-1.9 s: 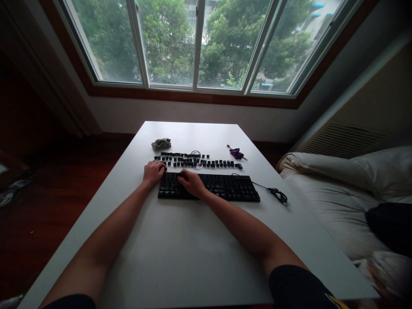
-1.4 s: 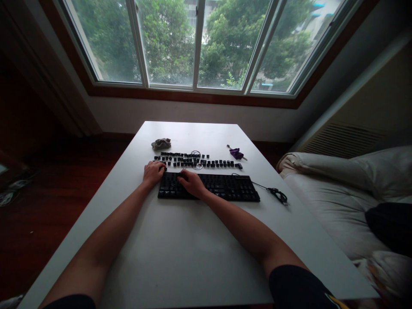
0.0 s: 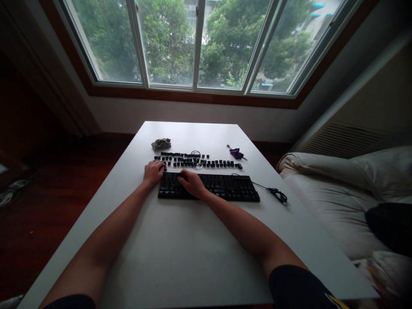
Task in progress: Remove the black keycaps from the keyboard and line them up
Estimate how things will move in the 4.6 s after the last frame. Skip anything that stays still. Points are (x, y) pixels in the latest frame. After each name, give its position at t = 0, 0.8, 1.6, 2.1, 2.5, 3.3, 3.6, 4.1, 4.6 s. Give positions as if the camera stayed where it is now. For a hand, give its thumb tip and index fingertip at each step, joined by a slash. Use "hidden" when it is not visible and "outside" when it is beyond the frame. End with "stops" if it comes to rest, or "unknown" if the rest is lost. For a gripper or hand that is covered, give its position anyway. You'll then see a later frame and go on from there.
keycap puller: (182, 174) (182, 174) (182, 175) (181, 175) (181, 175) (187, 167) stops
left hand: (164, 168)/(166, 167) (164, 168)/(166, 167) (164, 168)/(166, 168) (163, 168)/(166, 167) (164, 168)/(166, 168) (165, 167)/(166, 167) (163, 169)/(166, 167) (164, 169)/(166, 167) (152, 166)/(157, 161)
right hand: (179, 178)/(179, 177) (180, 178)/(179, 178) (179, 178)/(179, 177) (179, 178)/(178, 177) (179, 178)/(179, 177) (186, 169)/(187, 170) stops

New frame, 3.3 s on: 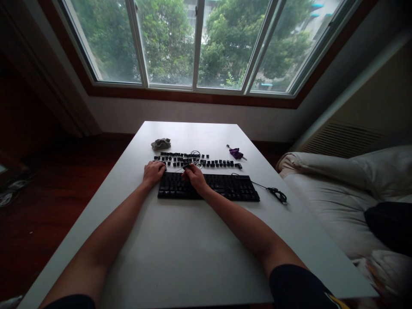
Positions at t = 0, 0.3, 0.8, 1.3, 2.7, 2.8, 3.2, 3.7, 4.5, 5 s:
left hand: (164, 167)/(166, 167) (163, 168)/(166, 167) (164, 169)/(166, 167) (152, 165)/(157, 161) (152, 166)/(155, 162) (152, 166)/(155, 162) (150, 168)/(154, 165) (153, 168)/(155, 166) stops

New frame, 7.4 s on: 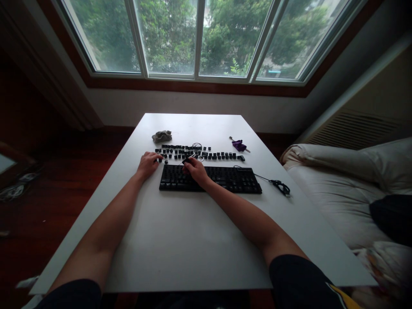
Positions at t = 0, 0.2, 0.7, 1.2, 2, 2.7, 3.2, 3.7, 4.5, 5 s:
left hand: (157, 163)/(163, 159) (158, 162)/(163, 159) (159, 162)/(163, 159) (160, 162)/(163, 159) (160, 162)/(162, 159) (162, 162)/(163, 159) (161, 162)/(165, 160) (162, 162)/(166, 161) (165, 163)/(171, 162) (164, 162)/(167, 158)

